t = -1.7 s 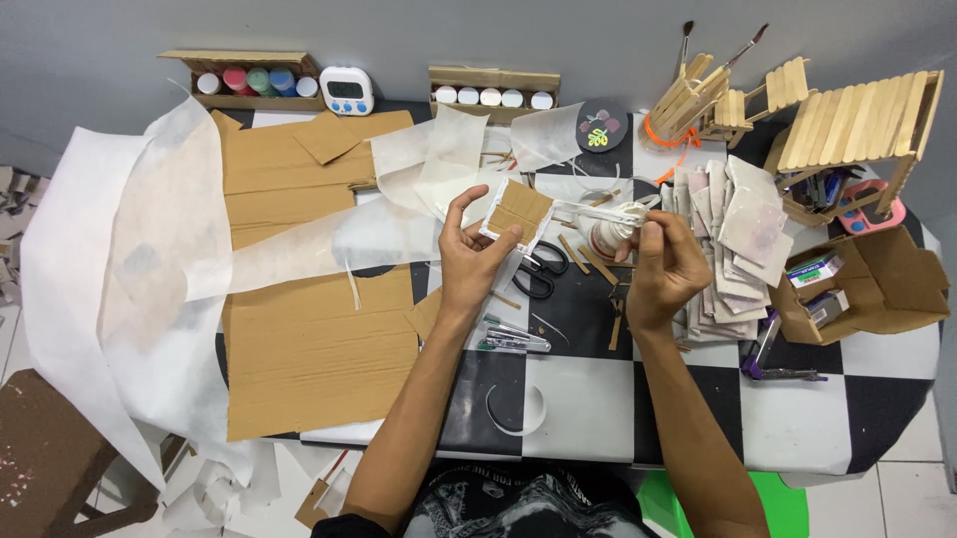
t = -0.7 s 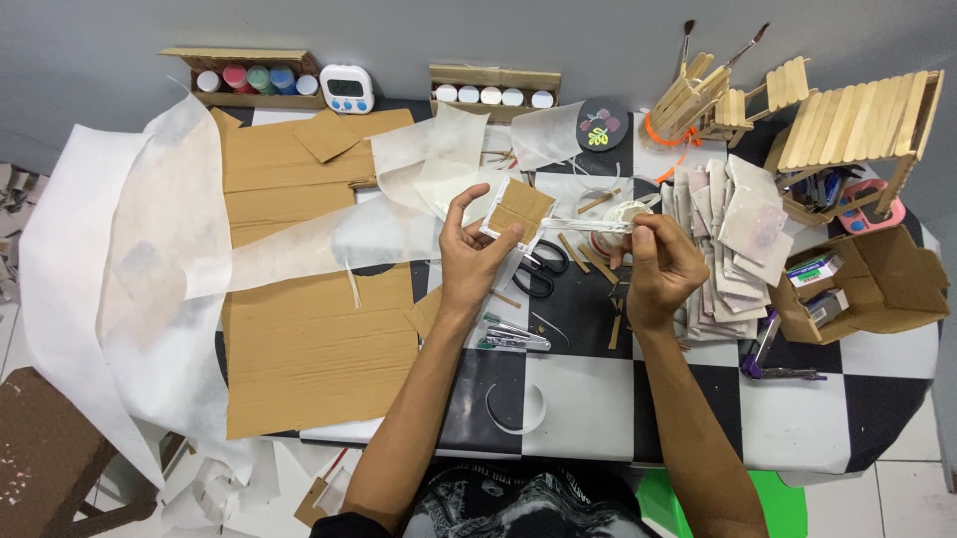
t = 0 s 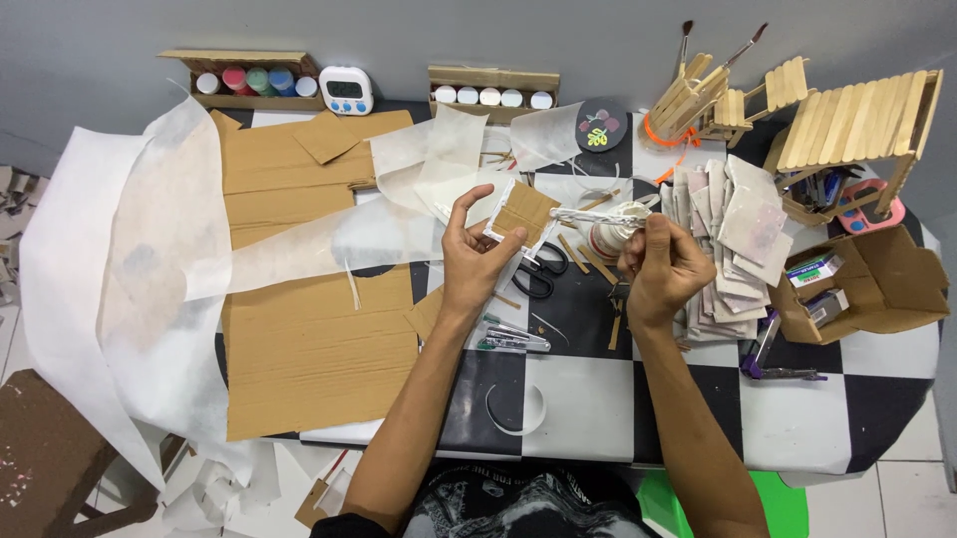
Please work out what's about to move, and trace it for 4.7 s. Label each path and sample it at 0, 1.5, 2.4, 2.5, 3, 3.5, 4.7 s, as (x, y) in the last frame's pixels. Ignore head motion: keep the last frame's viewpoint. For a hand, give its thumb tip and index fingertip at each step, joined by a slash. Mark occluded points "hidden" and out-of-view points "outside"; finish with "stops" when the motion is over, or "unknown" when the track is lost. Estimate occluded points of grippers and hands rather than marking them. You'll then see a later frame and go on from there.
small cardboard square with white edges: (523, 215) (499, 206) (508, 222) stops
glue-coated craft stick: (601, 217) (637, 206) (656, 216) (650, 218) (639, 216) (669, 212) (581, 239)
left hand: (526, 239)/(489, 190) (506, 227)/(460, 186) (510, 242)/(461, 197) (514, 242)/(461, 197) (526, 226)/(515, 217) (517, 215)/(512, 210) (515, 221)/(509, 209)
right hand: (659, 212)/(641, 224) (690, 222)/(690, 211) (683, 206)/(672, 200) (661, 212)/(659, 190) (638, 212)/(636, 209) (709, 208)/(704, 210) (628, 235)/(630, 233)

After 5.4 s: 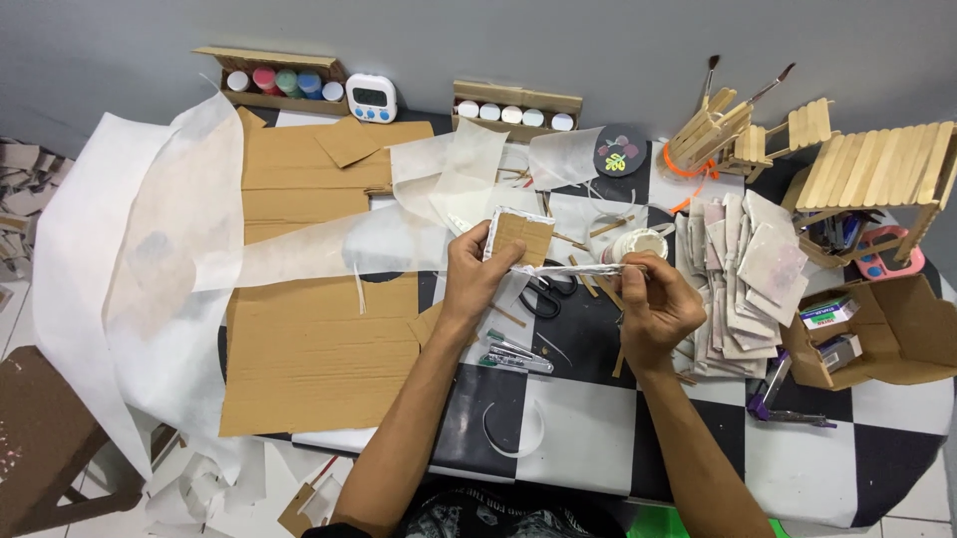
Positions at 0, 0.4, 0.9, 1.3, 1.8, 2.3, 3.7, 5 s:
small cardboard square with white edges: (520, 239) (521, 241) (525, 245) (527, 248) (528, 250) (521, 245) (498, 232) (498, 233)
glue-coated craft stick: (573, 269) (587, 262) (595, 265) (603, 260) (606, 258) (622, 250) (570, 240) (564, 249)
left hand: (529, 241)/(527, 230) (529, 246)/(527, 234) (533, 248)/(528, 238) (532, 253)/(530, 240) (536, 253)/(532, 242) (533, 250)/(528, 238) (507, 235)/(506, 224) (506, 237)/(504, 224)
right hand: (630, 262)/(630, 260) (640, 261)/(641, 255) (647, 259)/(646, 255) (655, 255)/(652, 248) (656, 253)/(652, 246) (683, 250)/(676, 241) (613, 251)/(609, 247) (607, 259)/(602, 257)

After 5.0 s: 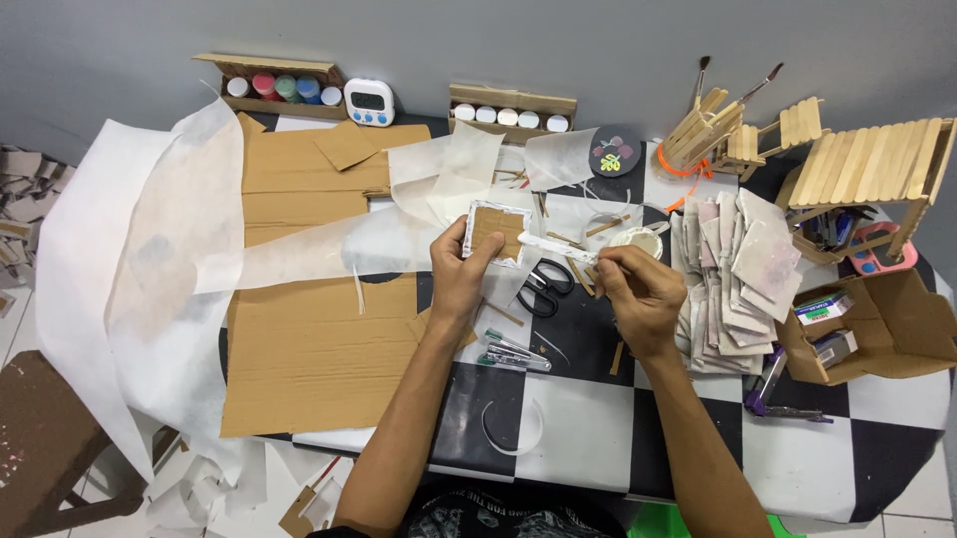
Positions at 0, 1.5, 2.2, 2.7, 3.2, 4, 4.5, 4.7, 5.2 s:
glue-coated craft stick: (561, 248) (560, 267) (589, 245) (596, 246) (561, 244) (569, 247) (572, 251) (578, 249) (701, 246)
right hand: (603, 257)/(598, 255) (610, 251)/(603, 262) (639, 242)/(628, 250) (647, 244)/(636, 254) (604, 256)/(604, 252) (622, 251)/(605, 254) (627, 251)/(609, 255) (630, 253)/(615, 254) (740, 246)/(739, 244)

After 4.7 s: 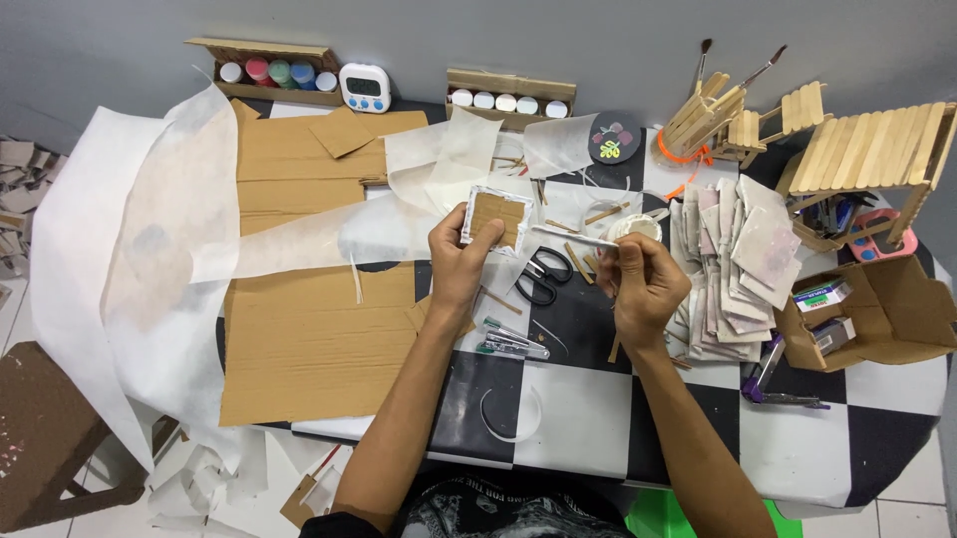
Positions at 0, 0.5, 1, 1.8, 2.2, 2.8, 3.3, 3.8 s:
small cardboard square with white edges: (495, 220) (501, 218) (507, 220) (420, 199) (451, 199) (471, 212) (504, 222) (507, 226)
glue-coated craft stick: (576, 236) (700, 233) (660, 228) (634, 226) stops
small translucent white fabric piece: (501, 263) (501, 263) (501, 263) (501, 263) (501, 263) (499, 250) (532, 233) (545, 225)
left hand: (504, 224)/(502, 211) (506, 221)/(502, 216) (515, 225)/(506, 215) (425, 197)/(412, 188) (462, 199)/(449, 190) (480, 209)/(473, 196) (513, 230)/(490, 192) (511, 227)/(486, 194)
right hand: (628, 241)/(613, 241) (739, 233)/(738, 230) (679, 217)/(682, 207) (620, 248)/(619, 257) (506, 251)/(537, 236) (536, 222)/(538, 214) (546, 223)/(557, 203) (547, 230)/(583, 221)

